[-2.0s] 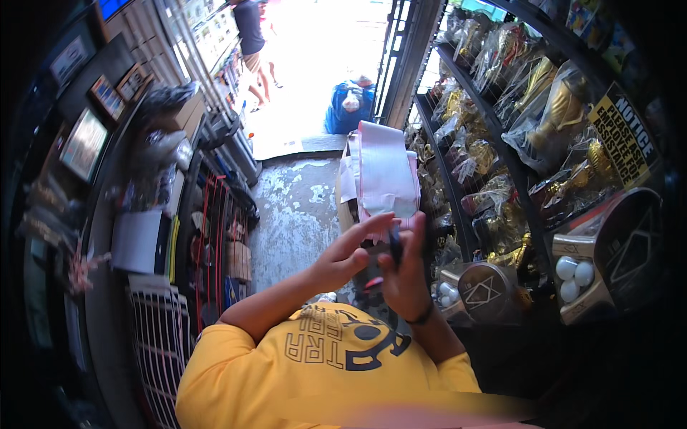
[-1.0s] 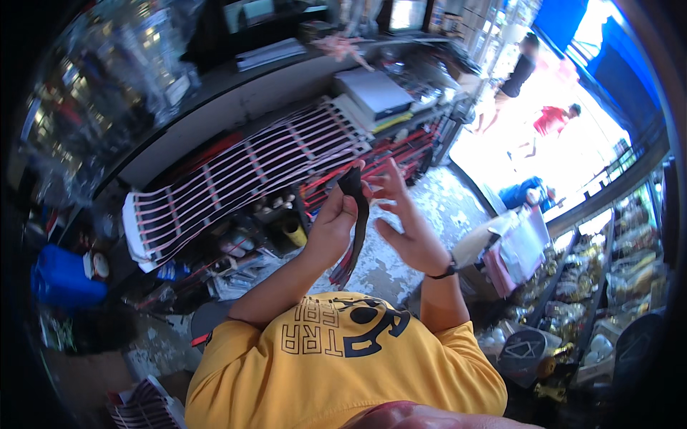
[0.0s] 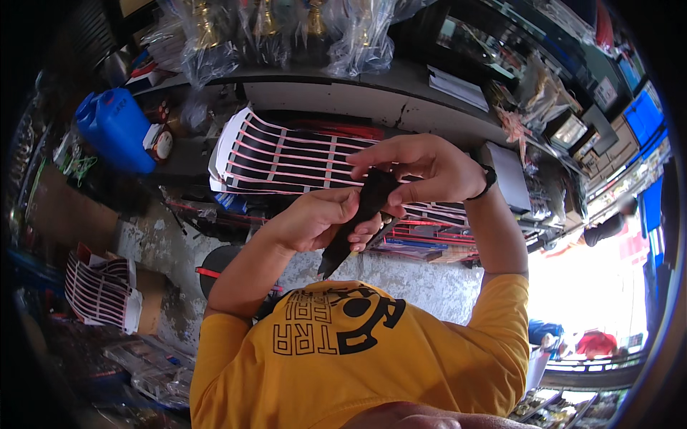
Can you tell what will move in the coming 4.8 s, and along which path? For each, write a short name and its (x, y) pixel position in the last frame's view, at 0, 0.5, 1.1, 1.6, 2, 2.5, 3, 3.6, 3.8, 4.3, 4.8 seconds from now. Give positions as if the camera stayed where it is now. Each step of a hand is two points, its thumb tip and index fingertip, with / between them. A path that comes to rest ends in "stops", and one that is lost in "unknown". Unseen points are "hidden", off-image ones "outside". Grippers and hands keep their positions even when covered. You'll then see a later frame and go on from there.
red printed lanyard strap with black back: (362, 209) (394, 208) (397, 185) (384, 216) (391, 196) (388, 213) (391, 148) (386, 183) (389, 178) (394, 176) (375, 192)
left hand: (354, 187)/(395, 216) (386, 188)/(423, 212) (398, 185)/(393, 172) (371, 185)/(389, 169) (386, 176)/(394, 188) (393, 174)/(402, 174) (390, 151)/(390, 159) (406, 133)/(413, 125) (406, 126)/(414, 119) (401, 123)/(416, 117) (341, 78)/(360, 78)
right hand: (390, 200)/(357, 163) (418, 197)/(391, 175) (423, 190)/(404, 171) (398, 173)/(385, 172) (417, 176)/(406, 176) (419, 179)/(422, 171) (404, 140)/(382, 118) (411, 94)/(410, 87) (409, 78)/(411, 75) (405, 82)/(395, 72) (413, 165)/(366, 82)

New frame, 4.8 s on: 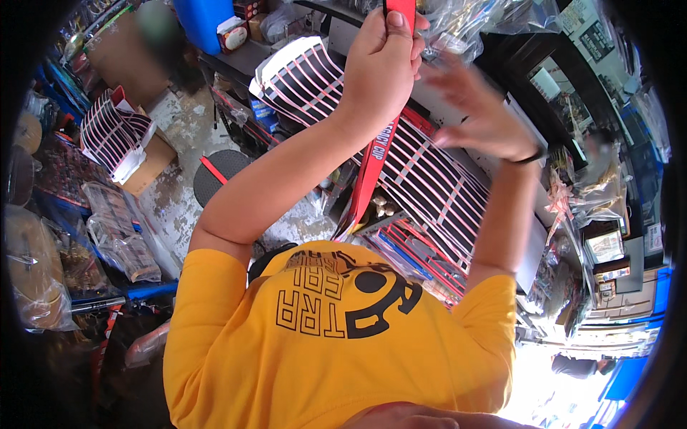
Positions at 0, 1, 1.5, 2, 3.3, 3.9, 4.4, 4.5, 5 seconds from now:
red printed lanyard strap with black back: (380, 145) (358, 94) (248, 76) (191, 104) (218, 190) (220, 196) (215, 194) stops
left hand: (399, 11)/(423, 29) outside unknown
right hand: (436, 140)/(430, 41) (324, 120)/(332, 119) (299, 173)/(308, 168) (309, 195)/(313, 170) (274, 232)/(278, 232) (270, 235)/(275, 236) (261, 229)/(265, 229) stops

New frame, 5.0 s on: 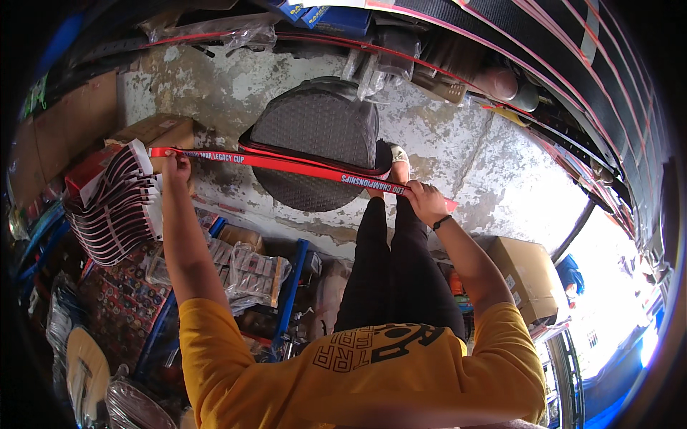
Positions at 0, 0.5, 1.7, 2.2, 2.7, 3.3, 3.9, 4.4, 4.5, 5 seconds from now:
red printed lanyard strap with black back: (297, 167) (298, 167) (302, 166) (304, 166) (308, 166) (308, 169) (363, 216) stops
left hand: (172, 147)/(169, 147) (176, 139)/(176, 144) (187, 128)/(190, 124) (229, 150)/(231, 125) (244, 157)/(253, 139) (243, 150)/(250, 127) (281, 245)/(250, 221) (298, 160)/(257, 143) (364, 153)/(329, 132) unknown
right hand: (406, 194)/(409, 185) (404, 186)/(409, 180) (402, 176)/(408, 170) (396, 174)/(401, 155) (372, 184)/(368, 168) (370, 184)/(369, 162) (486, 269)/(494, 257) (534, 227)/(550, 218) (563, 226)/(577, 220) (650, 207)/(655, 209)

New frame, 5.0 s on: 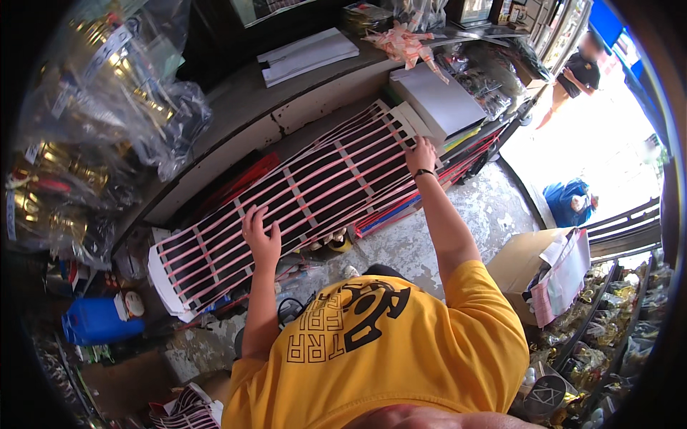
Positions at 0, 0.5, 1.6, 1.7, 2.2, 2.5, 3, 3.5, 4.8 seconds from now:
paper sheet with taped black straps: (290, 202) (288, 207) (282, 216) stops
left hand: (274, 223)/(265, 210) (351, 176)/(348, 161) (380, 124)/(376, 107) (379, 124)/(376, 106) (383, 122)/(385, 104) (382, 121)/(382, 105) (374, 115)/(371, 101) (375, 128)/(373, 125) (379, 130)/(379, 114)
right hand: (409, 148)/(416, 137) (404, 134)/(410, 132) (385, 128)/(392, 119) (385, 128)/(391, 120) (384, 125)/(387, 123) (384, 126)/(386, 124) (382, 128)/(385, 124) (386, 121)/(386, 114) (384, 138)/(387, 136)

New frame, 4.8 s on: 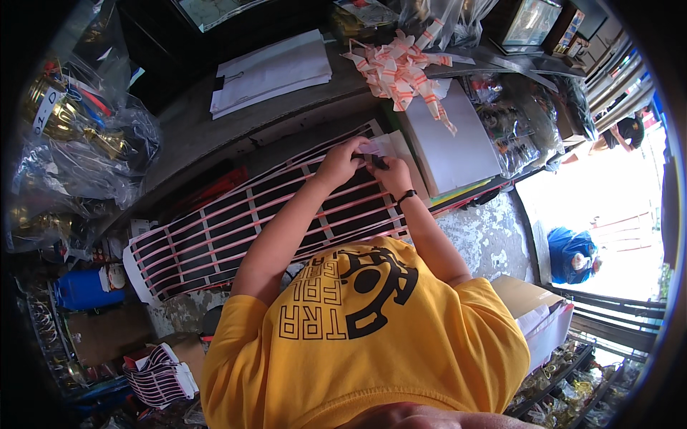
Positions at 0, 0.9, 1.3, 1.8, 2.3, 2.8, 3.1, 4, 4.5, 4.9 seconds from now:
strip of masking tape with red marks: hidden (370, 163) (377, 165) (385, 188) (383, 177) (371, 161) (375, 167) (377, 169) (397, 176) (390, 177)
left hand: (362, 161)/(367, 142) (355, 147)/(359, 126) (363, 171)/(362, 158) (373, 186)/(369, 165) (374, 185)/(369, 163) (359, 169)/(356, 149) (358, 167)/(356, 147) (366, 186)/(364, 164) (375, 181)/(371, 162) (375, 181)/(368, 164)
right hand: (368, 169)/(375, 166) (371, 168)/(375, 169) (373, 164)/(375, 157) (373, 153)/(372, 151) (390, 171)/(386, 170) (374, 157)/(378, 154) (385, 170)/(387, 166) (392, 174)/(395, 168) (423, 177)/(426, 175) (412, 185)/(410, 178)

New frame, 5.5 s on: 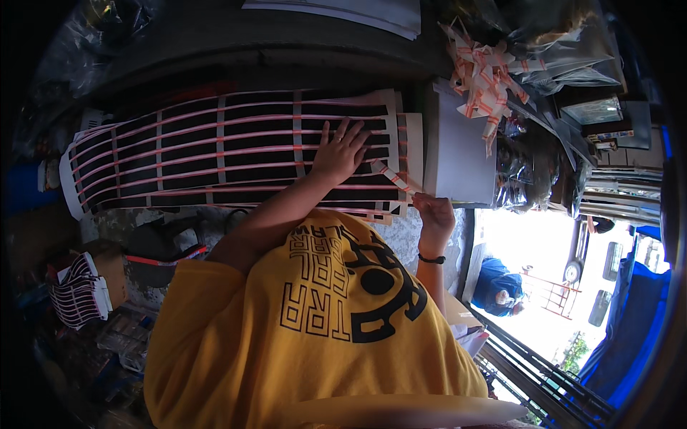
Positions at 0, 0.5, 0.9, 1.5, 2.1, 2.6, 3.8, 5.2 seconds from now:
strip of masking tape with red marks: (394, 178) (408, 194) (416, 189) (525, 189) (494, 74) (510, 59) stops
right hand: (420, 202)/(425, 199) (447, 220)/(450, 219) (459, 211)/(463, 208) (534, 165)/(539, 154) (489, 68)/(498, 42) (520, 46)/(531, 37) (303, 101)/(316, 99) (309, 99)/(310, 99)

